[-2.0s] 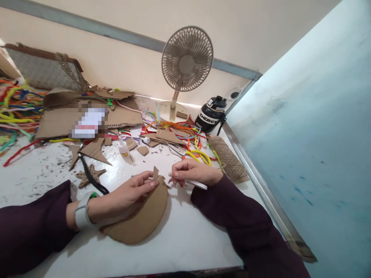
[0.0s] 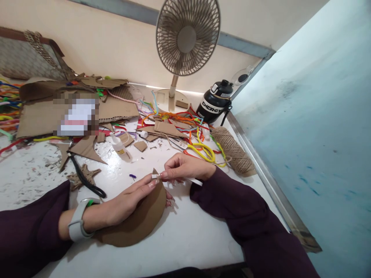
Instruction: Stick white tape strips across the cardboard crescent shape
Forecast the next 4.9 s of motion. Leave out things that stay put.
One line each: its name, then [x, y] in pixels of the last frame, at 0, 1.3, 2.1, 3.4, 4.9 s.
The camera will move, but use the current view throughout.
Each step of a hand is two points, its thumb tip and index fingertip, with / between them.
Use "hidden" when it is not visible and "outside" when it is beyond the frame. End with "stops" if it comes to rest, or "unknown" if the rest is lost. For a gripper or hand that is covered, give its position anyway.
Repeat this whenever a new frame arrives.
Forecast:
cardboard crescent: [141, 222] hidden [138, 236] [144, 240] [138, 218]
white tape roll: [190, 181] [190, 181] [190, 183] [173, 168] [173, 168]
scissors with red and yellow handles: [195, 150] [195, 150] [195, 150] [192, 158] [185, 195]
right hand: [159, 176]/[170, 182] [159, 177]/[169, 183] [161, 185]/[168, 187] [200, 167]/[202, 158] [204, 210]/[187, 212]

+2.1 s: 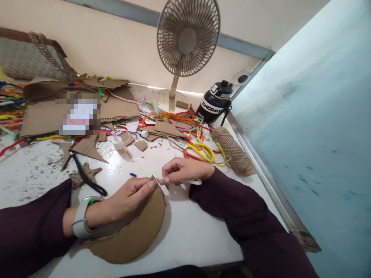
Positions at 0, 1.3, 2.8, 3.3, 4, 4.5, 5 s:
cardboard crescent: [139, 232] [145, 236] [138, 216] [139, 217] [139, 216] [138, 216] [137, 218]
white tape roll: [190, 182] [174, 168] [174, 168] [174, 168] [174, 168] [174, 168] [171, 166]
scissors with red and yellow handles: [195, 151] [192, 159] [181, 191] [179, 194] [178, 192] [198, 166] [194, 159]
left hand: [156, 181]/[146, 197] [153, 177]/[147, 184] [143, 160]/[139, 170] [143, 162]/[139, 172] [142, 162]/[139, 171] [147, 167]/[141, 174] [147, 167]/[142, 175]
right hand: [162, 184]/[168, 186] [200, 166]/[202, 158] [204, 208]/[187, 210] [190, 217]/[185, 212] [191, 197]/[180, 211] [200, 172]/[208, 162] [171, 172]/[176, 162]

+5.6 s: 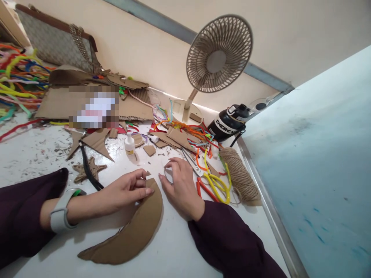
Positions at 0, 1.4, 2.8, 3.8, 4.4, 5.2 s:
cardboard crescent: [136, 232] [130, 231] [129, 243] [128, 242] [127, 245] [127, 252]
white tape roll: [172, 174] [176, 189] [177, 197] stops
left hand: [155, 189]/[147, 186] [152, 193]/[157, 180] [154, 204]/[157, 207] [156, 203]/[165, 200] [150, 198]/[160, 196] [155, 206]/[149, 213]
right hand: [162, 175]/[165, 168] [162, 189]/[167, 198] [154, 196]/[165, 205] [153, 195]/[164, 206] [153, 196]/[163, 206] [158, 201]/[160, 206]

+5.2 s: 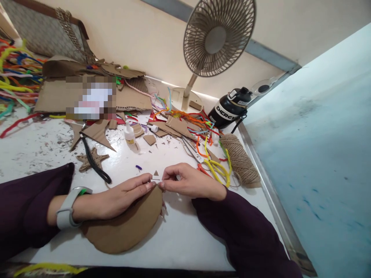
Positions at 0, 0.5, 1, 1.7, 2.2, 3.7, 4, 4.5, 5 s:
cardboard crescent: [133, 228] [134, 226] [130, 231] [133, 211] [136, 211] [144, 200] [145, 202] stops
white tape roll: [179, 181] [179, 182] [186, 193] [180, 159] [177, 151] stops
scissors with red and yellow handles: [206, 165] [206, 165] [206, 165] [206, 165] [206, 169] [216, 210] [210, 209] [197, 200] hidden
left hand: [157, 188]/[152, 195] [152, 184]/[157, 186] [152, 180]/[148, 190] [156, 160]/[150, 167] [159, 160]/[150, 167] [161, 156]/[152, 159] stops
right hand: [160, 185]/[163, 189] [156, 188]/[162, 190] [163, 200]/[161, 192] [174, 165]/[167, 151] [202, 170]/[200, 166] [221, 204]/[204, 223] [212, 205]/[199, 221] [201, 207]/[187, 210] unknown

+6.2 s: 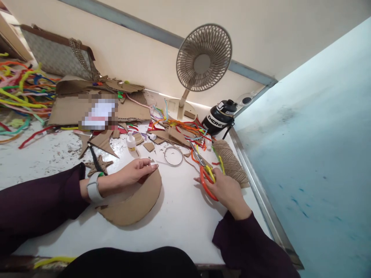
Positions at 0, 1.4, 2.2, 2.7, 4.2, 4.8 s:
cardboard crescent: [138, 204] hidden [140, 195] [139, 196] [142, 209] [140, 212]
white tape roll: [173, 156] [172, 155] [174, 154] [185, 182] [180, 189] hidden
right hand: [202, 175]/[212, 175] [166, 162]/[163, 158] [182, 147]/[185, 148] [169, 165]/[172, 166] [160, 179]/[162, 180] [161, 180]/[162, 181]

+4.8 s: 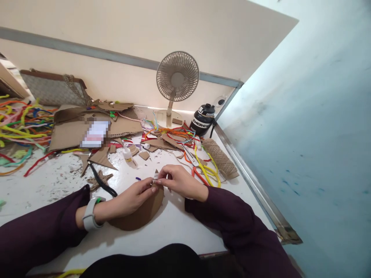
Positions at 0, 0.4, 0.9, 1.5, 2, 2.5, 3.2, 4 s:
cardboard crescent: [143, 213] [142, 215] [143, 214] [143, 214] [144, 213] [144, 215] [142, 215] [143, 203]
white tape roll: hidden hidden hidden [179, 191] [180, 189] [181, 189] [179, 192] [172, 174]
left hand: [159, 187]/[161, 192] [154, 185]/[157, 194] [153, 183]/[152, 194] [153, 183]/[153, 192] [153, 180]/[149, 191] [152, 179]/[147, 190] [155, 178]/[152, 185] [153, 168]/[147, 176]
right hand: [158, 181]/[159, 182] [157, 183]/[159, 185] [157, 184]/[160, 184] [158, 185]/[159, 176] [162, 176]/[162, 171] [158, 179]/[158, 168] [166, 187]/[160, 179] [165, 167]/[164, 160]

